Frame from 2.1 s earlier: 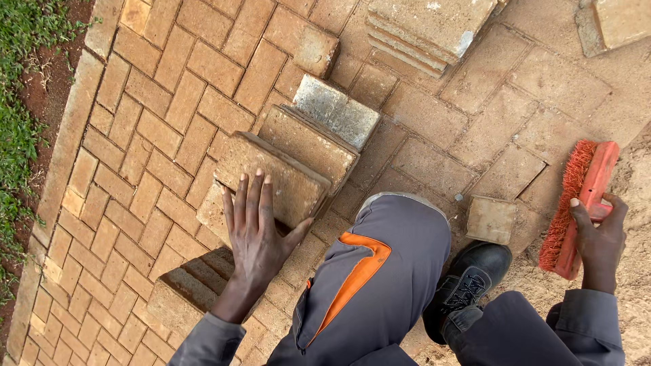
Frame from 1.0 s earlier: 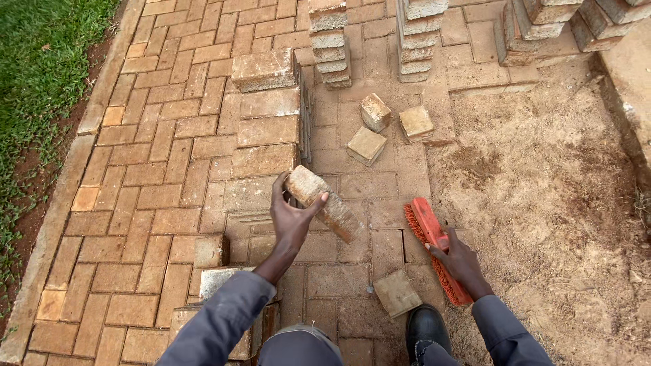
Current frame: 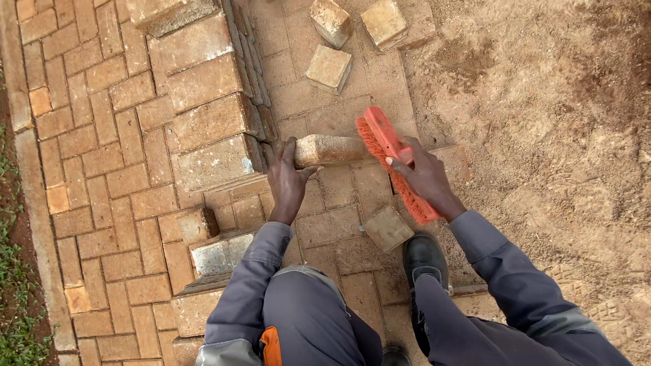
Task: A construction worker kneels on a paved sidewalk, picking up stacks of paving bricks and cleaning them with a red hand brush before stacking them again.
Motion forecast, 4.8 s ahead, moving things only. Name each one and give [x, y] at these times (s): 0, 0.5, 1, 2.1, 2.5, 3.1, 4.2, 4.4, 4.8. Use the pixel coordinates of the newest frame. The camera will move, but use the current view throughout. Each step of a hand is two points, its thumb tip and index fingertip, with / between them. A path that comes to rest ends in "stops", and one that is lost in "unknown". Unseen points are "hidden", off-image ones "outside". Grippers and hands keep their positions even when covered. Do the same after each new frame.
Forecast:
red hand brush: [398, 166] [357, 182] [411, 165] [373, 164] [415, 146] [428, 169] [380, 122] [376, 131] [426, 158]
tan paving brick: [332, 150] [309, 154] [326, 153] [335, 153] [349, 140] [348, 132] [307, 121] [307, 118] [340, 168]
left hand: [321, 166]/[293, 135] [319, 168]/[287, 146] [327, 168]/[296, 144] [349, 161]/[321, 140] [354, 159]/[325, 138] [356, 119]/[345, 109] [265, 110]/[269, 126] [269, 108]/[274, 123] [335, 178]/[310, 156]
right hand: [383, 163]/[398, 140] [353, 183]/[358, 157] [400, 160]/[411, 141] [368, 180]/[375, 141] [417, 134]/[417, 128] [417, 158]/[427, 143] [373, 120]/[381, 100] [369, 129]/[379, 110] [421, 152]/[435, 137]

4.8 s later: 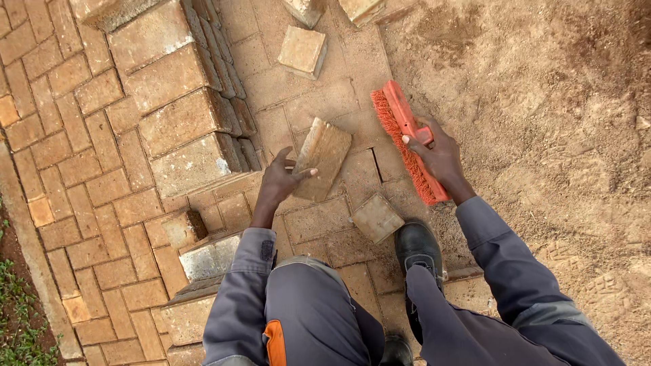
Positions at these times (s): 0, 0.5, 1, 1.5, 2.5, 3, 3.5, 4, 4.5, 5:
red hand brush: [410, 143] [429, 143] [400, 154] [426, 187] [434, 186] [434, 189] [432, 182] [436, 189] [431, 195] [426, 184]
tan paving brick: [321, 160] [317, 156] [325, 164] [286, 127] [138, 23] [116, 22] hidden hidden hidden hidden
tan paving brick: [191, 319] [191, 319] [191, 319] [191, 319] [191, 319] [191, 319] [191, 319] [201, 320] [200, 312] [327, 183]
left hand: [316, 171]/[289, 149] [327, 162]/[295, 142] [332, 180]/[307, 156] [299, 145]/[266, 107] [203, 34]/[141, 23] [178, 26]/[116, 24] [175, 180]/[146, 147] [194, 296]/[171, 302] [190, 303]/[183, 278] [325, 200]/[308, 163]
right hand: [404, 138]/[418, 120] [422, 139]/[435, 118] [388, 159]/[400, 129] [415, 191]/[423, 160] [425, 189]/[427, 160] [426, 191]/[429, 162] [429, 188]/[434, 164] [427, 189]/[431, 165] [421, 198]/[430, 171] [423, 177]/[431, 157]

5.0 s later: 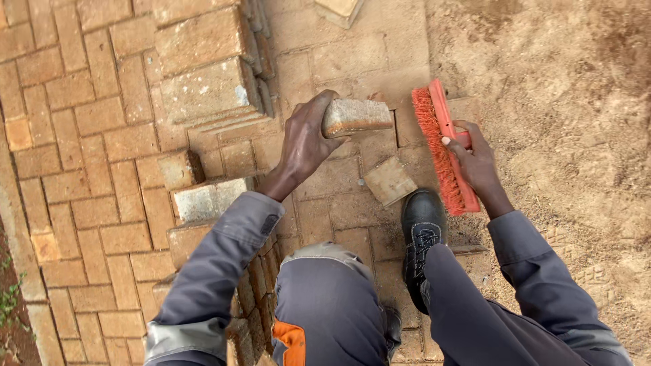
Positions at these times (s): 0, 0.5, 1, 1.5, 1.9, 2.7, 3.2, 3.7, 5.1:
red hand brush: [446, 148] [454, 119] [468, 117] [500, 91] [467, 93] [437, 120] [429, 110] [455, 136] [439, 114]
tan paving brick: [358, 117] [372, 101] [384, 90] [406, 90] [390, 75] [358, 97] [383, 64] [442, 71] [349, 84]
left hand: [347, 143]/[339, 97] [360, 126]/[335, 78] [380, 112]/[368, 66] [405, 116]/[373, 59] [388, 103]/[353, 54] [347, 113]/[309, 86] [369, 101]/[366, 39] [416, 85]/[451, 90] [347, 110]/[323, 66]
right hand: [444, 140]/[454, 122] [440, 112]/[452, 90] [465, 113]/[483, 91] [480, 112]/[503, 72] [458, 102]/[481, 72] [429, 112]/[443, 92] [423, 101]/[435, 86] [442, 109]/[456, 94] [429, 108]/[441, 90]

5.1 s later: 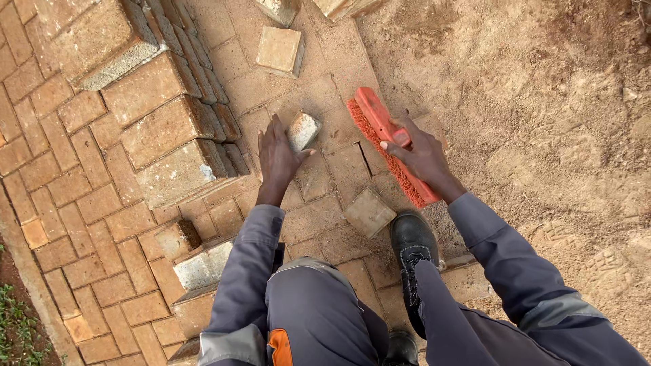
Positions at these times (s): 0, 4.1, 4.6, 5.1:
red hand brush: [393, 146] hidden [385, 219] [289, 211]
tan paving brick: [303, 132] hidden [118, 126] [118, 126]
tan paving brick: hidden [229, 350] [231, 203] [248, 194]
left hand: [311, 153]/[277, 118] outside/[203, 331] [246, 215]/[207, 210] [262, 203]/[235, 176]

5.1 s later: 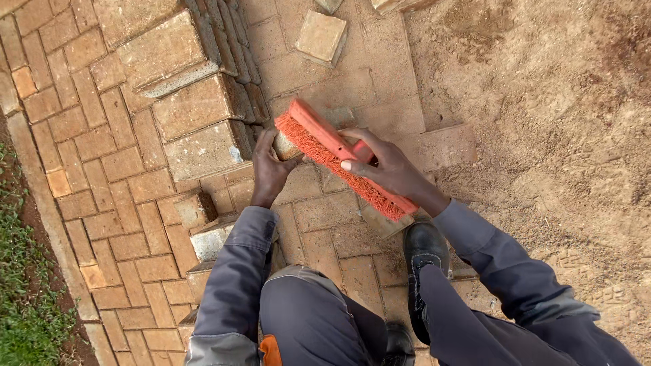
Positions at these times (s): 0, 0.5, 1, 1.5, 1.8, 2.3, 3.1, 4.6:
red hand brush: [344, 160] [360, 148] [372, 142] [354, 152] [390, 137] [396, 115] [389, 128] [390, 147]
tan paving brick: [295, 142] [298, 132] [301, 139] [296, 141] [307, 135] [325, 112] [322, 109] [320, 122]
left hand: [308, 154]/[284, 122] [304, 156]/[282, 127] [294, 166]/[270, 139] [296, 164]/[273, 135] [299, 164]/[272, 132] [339, 129]/[295, 112] [331, 130]/[300, 99] [298, 134]/[302, 113]
right hand: [350, 159]/[348, 126] [351, 141]/[353, 115] [354, 141]/[365, 116] [349, 154]/[361, 120] [376, 139]/[392, 112] [376, 135]/[385, 91] [387, 123]/[390, 95] [385, 140]/[395, 114]

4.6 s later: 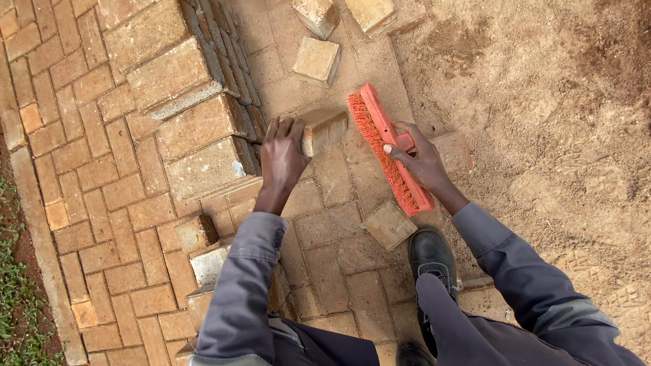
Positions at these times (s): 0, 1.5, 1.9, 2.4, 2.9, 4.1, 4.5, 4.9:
red hand brush: [390, 149] [416, 160] [384, 161] [429, 175] [426, 172] [434, 191] [434, 169] [428, 174]
tan paving brick: [321, 130] [299, 161] [308, 180] [226, 192] [165, 135] [183, 161] stops
white-stained paving brick: [210, 264] [210, 264] [210, 264] [210, 264] [210, 264] [210, 264] [210, 264] [238, 258]
left hand: [300, 141]/[304, 122] [317, 154]/[275, 146] [313, 191]/[294, 170] [244, 204]/[207, 179] [230, 151]/[173, 119] [174, 272]/[182, 274] [206, 316]/[175, 325] [228, 246]/[205, 259]
right hand: [385, 142]/[393, 118] [405, 160]/[415, 136] [380, 171]/[380, 137] [418, 173]/[421, 144] [418, 169]/[422, 144] [421, 185]/[429, 164] [415, 168]/[422, 147] [409, 173]/[413, 151]

